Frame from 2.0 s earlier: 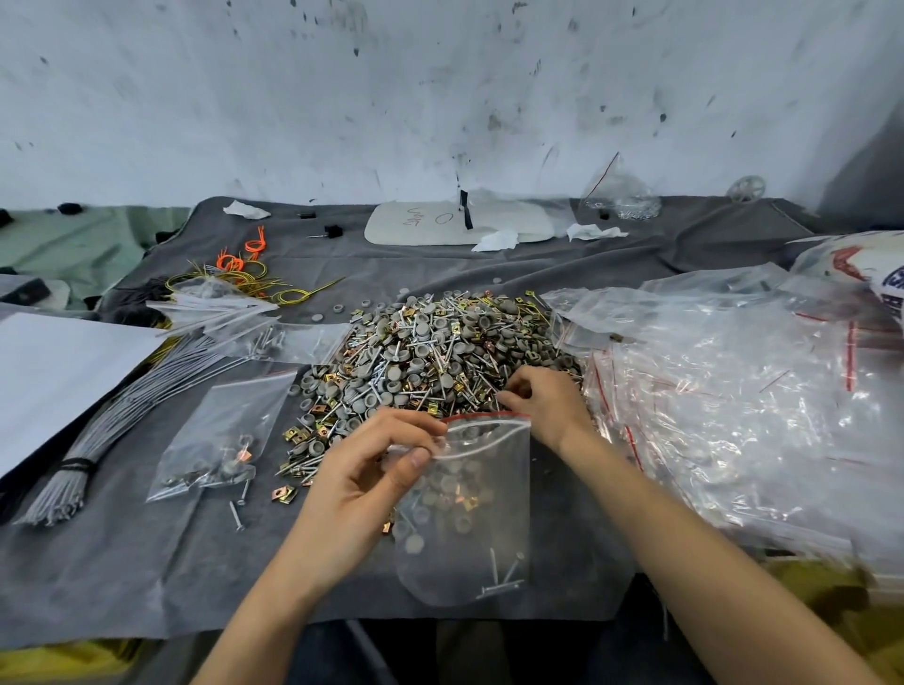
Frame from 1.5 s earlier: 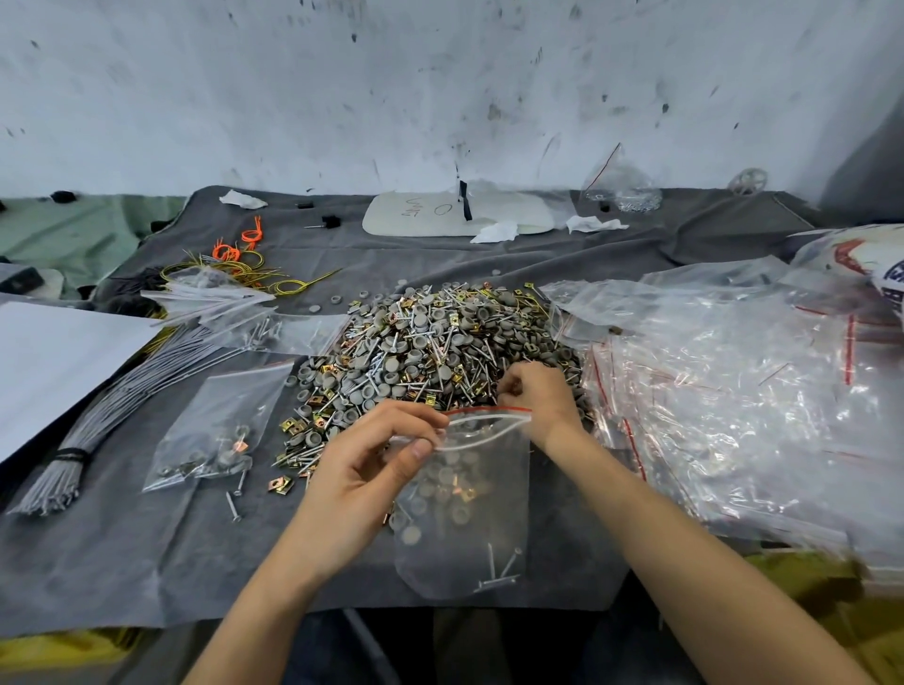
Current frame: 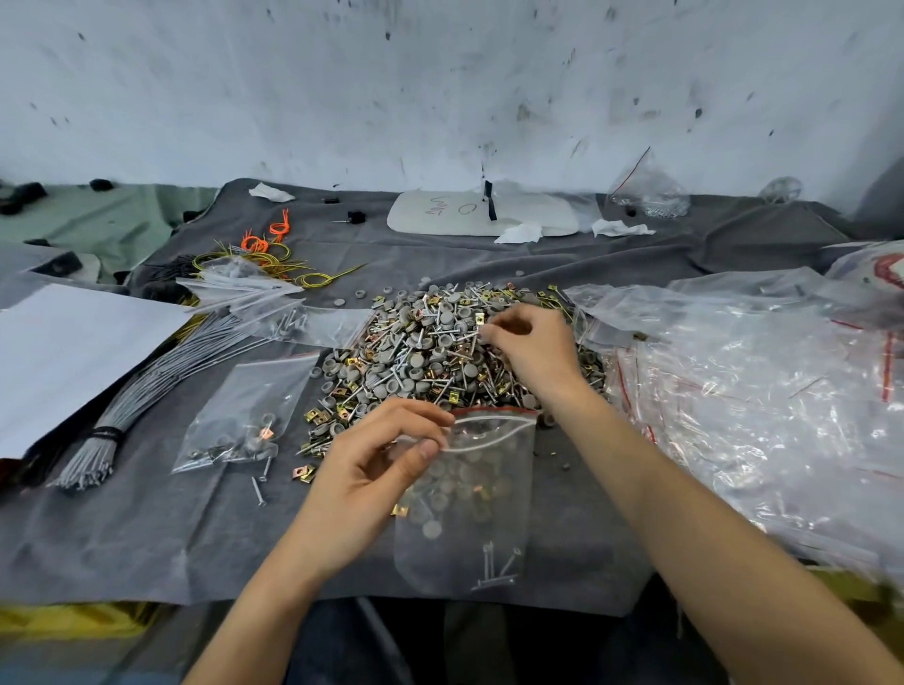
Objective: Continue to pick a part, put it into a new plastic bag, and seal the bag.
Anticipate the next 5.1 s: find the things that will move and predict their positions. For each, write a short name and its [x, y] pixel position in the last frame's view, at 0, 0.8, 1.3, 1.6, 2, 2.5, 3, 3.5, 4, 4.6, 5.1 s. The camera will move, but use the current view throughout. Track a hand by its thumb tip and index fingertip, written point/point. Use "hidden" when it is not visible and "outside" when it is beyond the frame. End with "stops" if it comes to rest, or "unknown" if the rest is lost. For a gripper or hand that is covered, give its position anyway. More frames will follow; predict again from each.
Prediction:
clear zip bag with red strip, holding parts: [465, 504] [478, 497] [461, 490] [495, 510] [491, 506] [473, 499] [482, 510] [473, 506] [468, 505] [474, 501] [435, 487]
left hand: [437, 437]/[453, 445] [441, 438]/[457, 451] [425, 425]/[441, 441] [475, 454]/[487, 467] [467, 447]/[481, 462] [452, 438]/[469, 447] [462, 443]/[478, 455] [450, 445]/[464, 456] [446, 442]/[459, 451] [447, 438]/[460, 448] [402, 410]/[417, 422]
right hand: [480, 327]/[483, 326] [501, 462]/[496, 453] [497, 480]/[498, 462] [545, 382]/[552, 368] [543, 397]/[537, 390] [476, 451]/[469, 433] [527, 385]/[525, 381] [511, 428]/[505, 422] [490, 453]/[493, 446] [527, 400]/[525, 397] [457, 478]/[463, 469]

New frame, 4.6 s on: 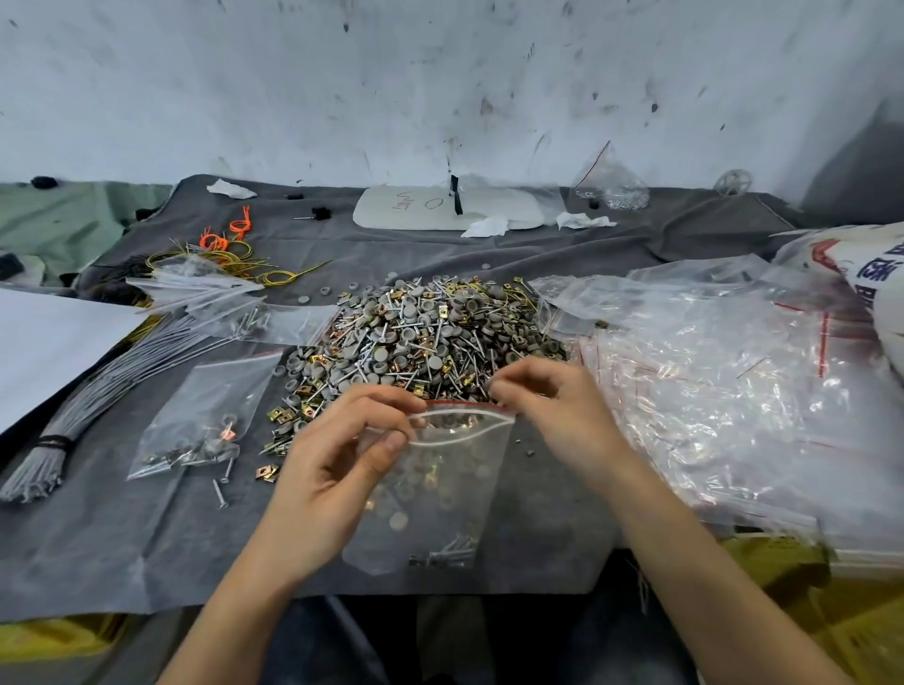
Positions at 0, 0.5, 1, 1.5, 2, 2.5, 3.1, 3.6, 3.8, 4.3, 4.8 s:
clear zip bag with red strip, holding parts: [429, 487] [390, 475] [399, 479] [422, 492] [427, 495] [440, 489] [431, 500] [432, 489] stops
left hand: [401, 427]/[415, 437] [355, 401]/[371, 413] [363, 409]/[380, 421] [398, 425]/[408, 436] [409, 428]/[419, 440] [426, 426]/[436, 439] [413, 432]/[426, 447] [408, 427]/[424, 434] [411, 429]/[426, 437] [407, 430]/[423, 439] [416, 425]/[430, 432]
right hand: [486, 389]/[484, 385] [423, 469]/[430, 460] [456, 439]/[452, 433] [509, 410]/[527, 376] [501, 399]/[502, 375] [455, 423]/[453, 401] [547, 395]/[559, 381] [512, 351]/[505, 345] [486, 376]/[472, 360] [478, 365]/[480, 362] [466, 380]/[466, 369]

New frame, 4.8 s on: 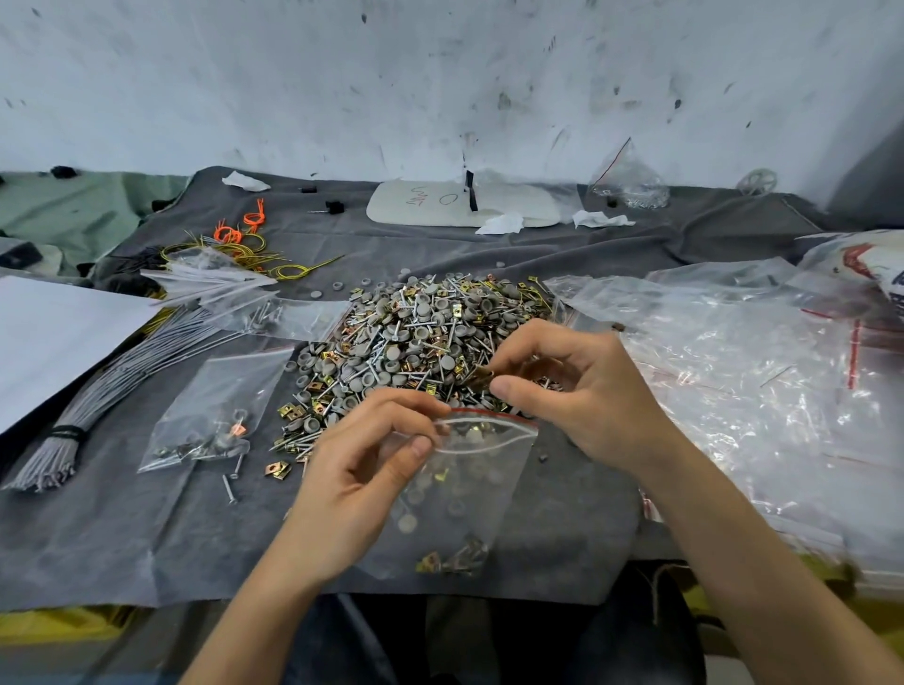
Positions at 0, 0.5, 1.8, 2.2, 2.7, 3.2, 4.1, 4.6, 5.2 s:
clear zip bag with red strip, holding parts: [445, 496] [433, 505] [414, 428] [417, 434] [443, 434] [439, 443] [433, 453] [444, 461] [441, 449]
round grey cap: hidden hidden hidden [503, 406] [530, 313] hidden hidden hidden hidden
left hand: [431, 430]/[445, 438] [412, 439]/[430, 447] [382, 370]/[395, 372] [388, 375]/[400, 380] [422, 372]/[439, 376] [422, 380]/[437, 388] [407, 377]/[424, 383] [424, 386]/[445, 394] [403, 371]/[427, 384]
right hand: [483, 385]/[484, 374] [533, 412]/[538, 421] [479, 470]/[476, 457] [505, 404]/[498, 397] [529, 309]/[518, 309] [518, 411]/[512, 406] [498, 443]/[499, 435] [521, 319]/[502, 315] [521, 310]/[519, 294]

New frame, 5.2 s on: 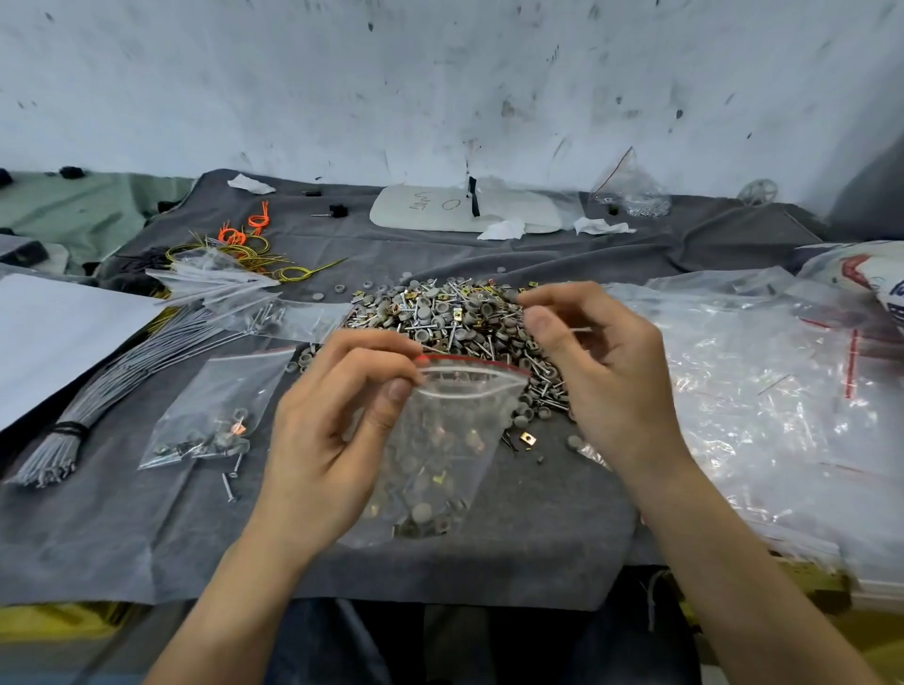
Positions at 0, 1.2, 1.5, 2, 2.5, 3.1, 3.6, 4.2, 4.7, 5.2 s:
clear zip bag with red strip, holding parts: [438, 449] [448, 459] [430, 442] [423, 445] [451, 452] [430, 461] [444, 461] [494, 427] [523, 425] [523, 426]
left hand: [401, 371]/[425, 385] [432, 386]/[449, 395] [396, 378]/[415, 381] [397, 378]/[413, 386] [425, 382]/[443, 391] [406, 388]/[422, 398] [416, 384]/[436, 391] [443, 368]/[464, 366] [480, 377]/[469, 277] [474, 384]/[481, 388]
right hand: [519, 314]/[517, 297] [495, 319]/[487, 305] [462, 457]/[459, 442] [488, 450]/[492, 443] [540, 299]/[546, 292] [524, 403]/[525, 396] [486, 408]/[483, 346] [564, 370]/[560, 366] [585, 371]/[586, 368] [572, 386]/[579, 386]

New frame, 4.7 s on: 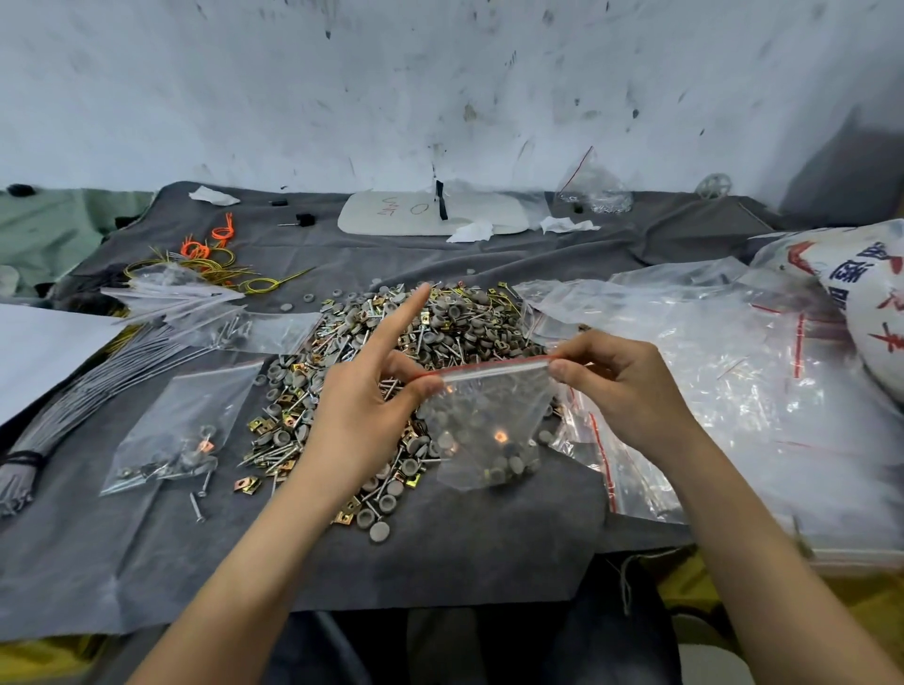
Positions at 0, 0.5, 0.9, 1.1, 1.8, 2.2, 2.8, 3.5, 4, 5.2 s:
clear zip bag with red strip, holding parts: [487, 424] [488, 426] [484, 432] [489, 435] [485, 444] [480, 444] [483, 440] [479, 446] [473, 442] [474, 380]
left hand: [443, 379]/[424, 282] [438, 386]/[445, 390] [443, 388]/[438, 400] [457, 391]/[454, 399] [480, 400]/[471, 410] [481, 397]/[463, 418] [475, 398]/[457, 428] [485, 399]/[473, 409] [479, 391]/[469, 399] [467, 470]/[463, 419]
right hand: [546, 368]/[545, 365] [534, 383]/[540, 382] [512, 390]/[506, 379] [497, 384]/[492, 379] [475, 402]/[475, 400] [483, 400]/[483, 397] [506, 392]/[506, 383] [505, 403]/[508, 402] [523, 406]/[512, 385] [519, 409]/[496, 405]

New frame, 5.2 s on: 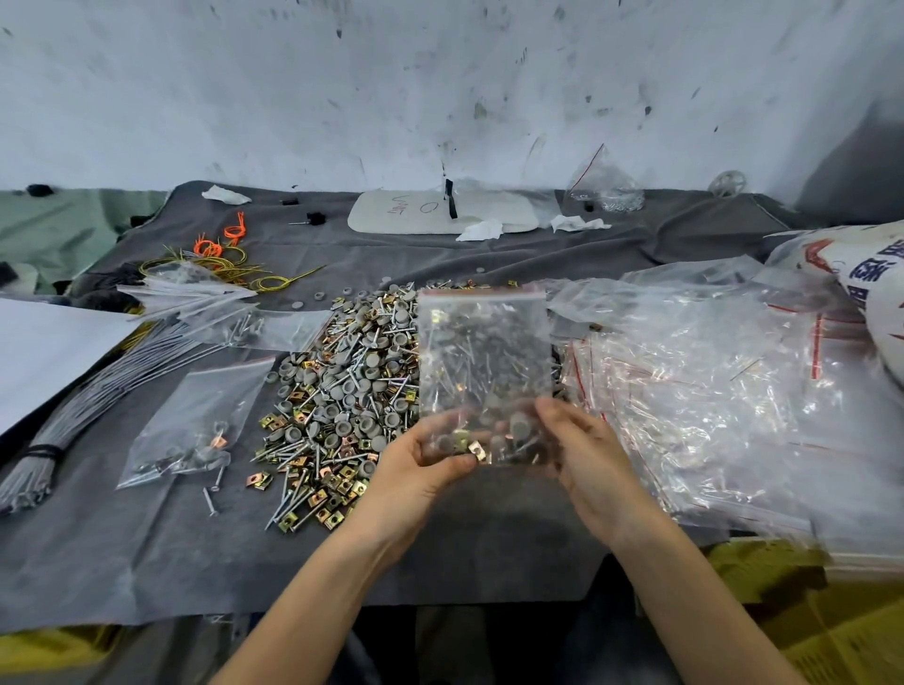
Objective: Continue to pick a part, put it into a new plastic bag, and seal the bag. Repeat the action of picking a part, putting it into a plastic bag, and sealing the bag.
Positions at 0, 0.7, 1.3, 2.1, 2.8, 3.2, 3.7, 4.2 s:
clear zip bag with red strip, holding parts: [484, 379] [510, 432] [458, 417] [208, 373] stops
empty clear zip bag: hidden hidden hidden hidden [623, 382] [495, 344] [461, 360] [480, 428]
left hand: [477, 468]/[474, 417] [446, 450]/[471, 449] [405, 421]/[449, 412] [353, 387]/[289, 324] [513, 446]/[524, 395] [491, 350]/[502, 348] [459, 372]/[466, 363] [481, 396]/[469, 412]
right hand: [530, 408]/[507, 403] [531, 432]/[493, 435] [474, 422]/[431, 418] [613, 380]/[614, 372] [616, 358]/[625, 339] [521, 345]/[517, 334] [458, 384]/[467, 369] [470, 413]/[486, 404]

